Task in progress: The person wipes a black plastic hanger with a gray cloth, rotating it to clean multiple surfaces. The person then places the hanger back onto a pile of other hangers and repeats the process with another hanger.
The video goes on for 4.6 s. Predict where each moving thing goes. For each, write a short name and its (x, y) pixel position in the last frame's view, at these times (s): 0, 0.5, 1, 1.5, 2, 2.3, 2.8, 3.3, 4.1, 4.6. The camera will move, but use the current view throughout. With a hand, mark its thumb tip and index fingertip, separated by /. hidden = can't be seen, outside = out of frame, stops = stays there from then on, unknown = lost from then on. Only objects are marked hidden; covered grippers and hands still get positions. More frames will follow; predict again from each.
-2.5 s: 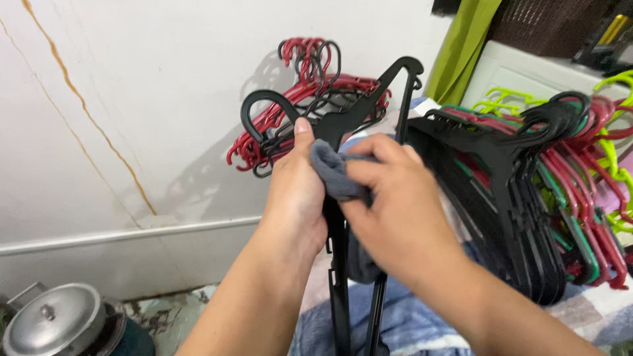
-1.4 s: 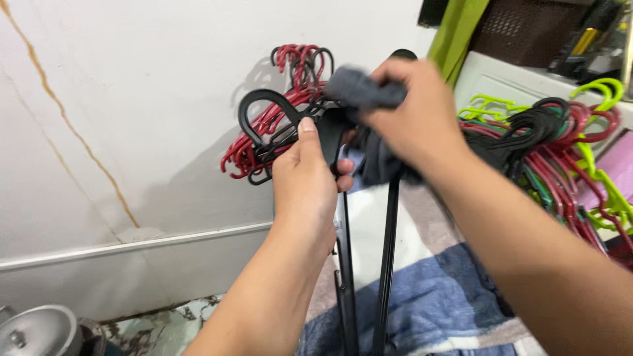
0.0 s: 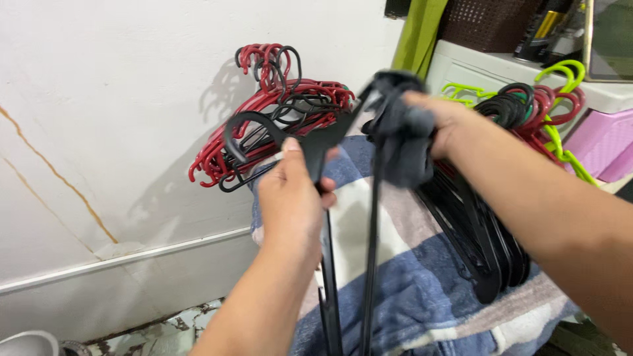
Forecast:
black plastic hanger: (318, 153) (312, 155) (324, 151) (256, 126) (324, 116) (361, 182) (395, 191) (376, 154) (344, 148) (383, 180)
gray cloth: (404, 133) (389, 170) (396, 193) (376, 298) (403, 75) (303, 89) (447, 104) (480, 147) (413, 145) (398, 129)
left hand: (289, 139)/(331, 154) (283, 145)/(321, 153) (298, 141)/(336, 151) (223, 121)/(270, 123) (329, 120)/(316, 110) (337, 156)/(327, 142) (397, 166)/(401, 167) (384, 156)/(367, 137) (341, 161)/(335, 160) (377, 164)/(360, 189)
right hand: (381, 108)/(379, 115) (388, 130)/(369, 141) (393, 156)/(378, 165) (366, 284)/(349, 270) (433, 9)/(408, 11) (319, 84)/(306, 78) (473, 61)/(458, 60) (499, 116)/(480, 111) (425, 98)/(392, 113) (379, 104)/(366, 114)

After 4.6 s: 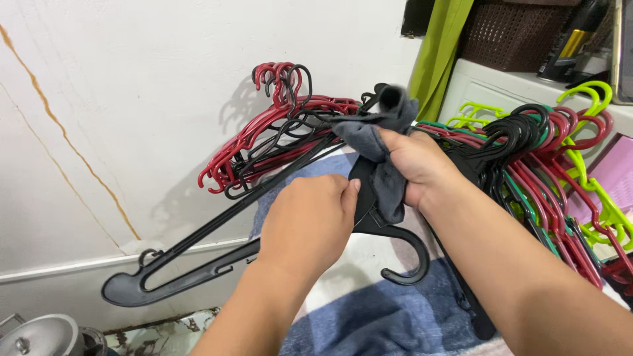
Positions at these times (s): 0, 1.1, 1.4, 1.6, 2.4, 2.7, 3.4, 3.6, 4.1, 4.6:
black plastic hanger: (364, 198) (302, 175) (234, 148) (184, 178) (307, 150) (300, 156) (266, 156) (293, 164) (290, 156) (291, 174)
gray cloth: (384, 148) (397, 160) (395, 191) (362, 252) (401, 153) (413, 150) (433, 125) (363, 146) (348, 130) (315, 116)
left hand: (353, 182)/(339, 205) (302, 193)/(301, 171) (312, 159)/(267, 148) (234, 170)/(247, 174) (310, 175)/(318, 188) (290, 188)/(295, 205) (245, 164)/(244, 194) (263, 166)/(256, 199) (270, 154)/(265, 190) (287, 190)/(283, 206)
right hand: (364, 124)/(354, 133) (399, 128)/(387, 132) (406, 163)/(388, 159) (365, 211)/(350, 214) (393, 136)/(380, 143) (417, 128)/(398, 131) (424, 116)/(419, 110) (366, 155)/(363, 142) (344, 133)/(356, 129) (282, 134)/(296, 108)

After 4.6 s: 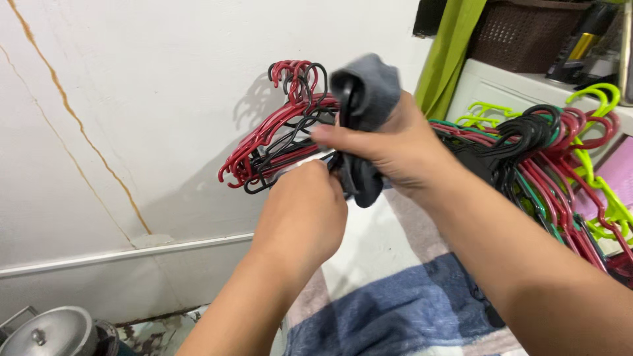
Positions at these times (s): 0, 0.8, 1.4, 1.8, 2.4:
black plastic hanger: (338, 163) (391, 163) (416, 163) (464, 165) (494, 157)
gray cloth: (366, 109) (476, 115) (558, 145) (617, 123) outside
left hand: (333, 179)/(326, 195) (375, 208)/(364, 196) (429, 171)/(408, 172) (478, 181)/(446, 179) (515, 176)/(463, 175)
right hand: (334, 124)/(345, 101) (487, 67)/(465, 77) (589, 109)/(554, 110) outside/(614, 94) outside

